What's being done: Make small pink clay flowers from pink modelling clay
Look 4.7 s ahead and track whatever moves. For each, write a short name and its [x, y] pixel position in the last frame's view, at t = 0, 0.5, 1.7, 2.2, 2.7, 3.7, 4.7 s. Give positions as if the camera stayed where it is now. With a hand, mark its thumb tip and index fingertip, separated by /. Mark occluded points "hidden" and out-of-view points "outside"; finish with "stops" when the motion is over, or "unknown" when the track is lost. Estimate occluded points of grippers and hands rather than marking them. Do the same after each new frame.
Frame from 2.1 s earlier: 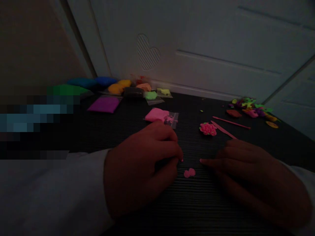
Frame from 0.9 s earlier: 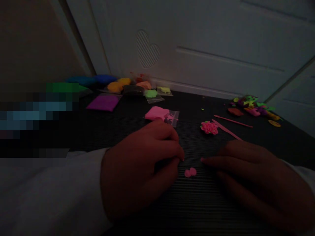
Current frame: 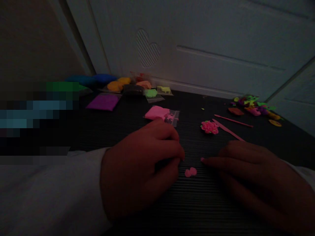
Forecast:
left hand: [176, 159]/[185, 165] [176, 160]/[184, 164] [175, 157]/[187, 162] [174, 161]/[184, 165] [169, 157]/[190, 161] [174, 156]/[185, 159] [178, 155]/[185, 160]
right hand: [225, 174]/[204, 163] [226, 173]/[205, 164] [223, 174]/[203, 165] [220, 170]/[202, 162] [219, 168]/[203, 161] [221, 165]/[206, 163] [212, 155]/[200, 150]

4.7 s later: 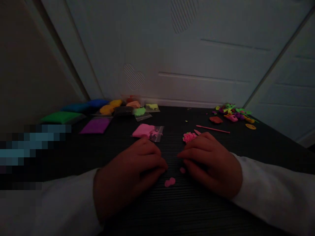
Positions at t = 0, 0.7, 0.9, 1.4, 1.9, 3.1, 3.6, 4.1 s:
tiny pink clay ball: hidden [179, 162] [181, 162] [187, 162] [189, 162] stops
left hand: [161, 168]/[168, 171] [176, 168]/[180, 169] [167, 167]/[171, 167] [161, 177]/[168, 182] [161, 176]/[167, 182] [154, 174]/[168, 178] [153, 170]/[166, 171] [154, 169]/[168, 172]
right hand: [188, 165]/[179, 161] [190, 171]/[178, 166] [189, 175]/[191, 169] [192, 165]/[187, 164] [198, 167]/[188, 159] [189, 162]/[179, 160] [198, 160]/[189, 160] [203, 164]/[195, 165]

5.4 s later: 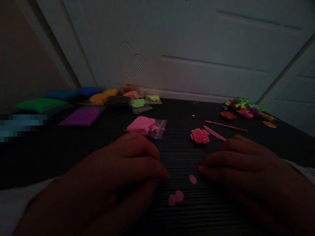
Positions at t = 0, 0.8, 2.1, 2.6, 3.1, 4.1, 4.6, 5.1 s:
right hand: [223, 177]/[197, 177] [226, 179]/[202, 177] [224, 182]/[199, 175] [223, 179]/[199, 172] [225, 176]/[206, 176] [226, 184]/[207, 185] [204, 178]/[193, 181] [203, 180]/[194, 181]

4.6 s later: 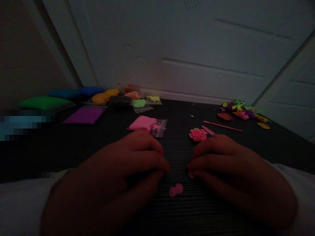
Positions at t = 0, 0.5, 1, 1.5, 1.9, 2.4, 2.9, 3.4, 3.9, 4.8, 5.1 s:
flat pink clay petal: [191, 174] [192, 175] [193, 176] [193, 175] [193, 176] [192, 175] [192, 174] [186, 165] [181, 163] [179, 165] [180, 167]
left hand: [156, 170]/[171, 179] [158, 171]/[170, 177] [157, 172]/[171, 178] [158, 173]/[171, 180] [160, 173]/[172, 180] [159, 173]/[171, 180] [160, 171]/[172, 177] [184, 186]/[178, 168] [180, 174]/[181, 172] [177, 170]/[179, 170] [177, 174]/[176, 175]
right hand: [202, 173]/[192, 175] [201, 175]/[192, 176] [206, 175]/[194, 179] [203, 174]/[194, 175] [202, 174]/[197, 179] [200, 174]/[196, 177] [200, 174]/[195, 178] [194, 167]/[189, 167] [189, 167]/[185, 167] [187, 171]/[183, 169] [188, 166]/[183, 166]

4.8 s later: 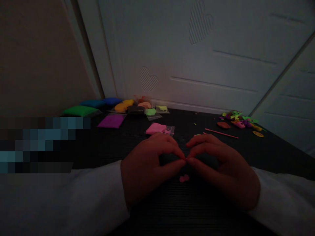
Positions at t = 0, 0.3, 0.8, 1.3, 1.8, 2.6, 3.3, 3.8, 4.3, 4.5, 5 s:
flat pink clay petal: [186, 159] [187, 161] [184, 164] [185, 163] [187, 163] [185, 168] [188, 173] [190, 176] [190, 176] stops
left hand: [185, 162]/[186, 163] [185, 165]/[184, 166] [184, 167]/[184, 167] [185, 167]/[184, 166] [186, 168]/[185, 166] [183, 171]/[186, 170] [182, 175]/[186, 177] [181, 179]/[188, 185] [181, 181]/[188, 185] [181, 184]/[186, 188] [181, 182]/[191, 181]
right hand: [192, 162]/[189, 162] [193, 159]/[189, 159] [190, 166]/[188, 165] [190, 165]/[188, 165] [192, 166]/[190, 165] [197, 168]/[199, 169] [195, 172]/[199, 177] [195, 173]/[200, 178] [195, 173]/[200, 178] [195, 173]/[200, 179] [207, 163]/[209, 167]

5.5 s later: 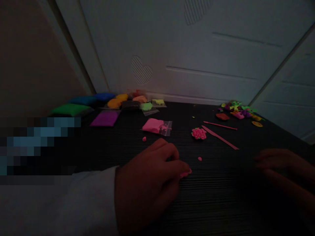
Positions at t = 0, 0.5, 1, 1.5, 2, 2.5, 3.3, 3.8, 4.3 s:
tiny pink clay ball: [200, 159] [200, 159] [201, 156] [201, 154] [202, 151] hidden hidden [201, 165] [199, 163]
left hand: [177, 175]/[192, 175] [170, 167]/[191, 162] [160, 143]/[167, 143] [159, 154]/[170, 151] [163, 156]/[178, 154] [164, 157]/[178, 156] [161, 162]/[177, 161] [161, 164]/[178, 165] [159, 166]/[178, 161]
right hand: [265, 175]/[255, 166] [210, 162]/[199, 158] [207, 157]/[203, 159] [208, 160]/[205, 160] [211, 156]/[202, 153] [205, 162]/[206, 162] [204, 167]/[208, 165] [204, 170]/[198, 168] [210, 176]/[200, 166]

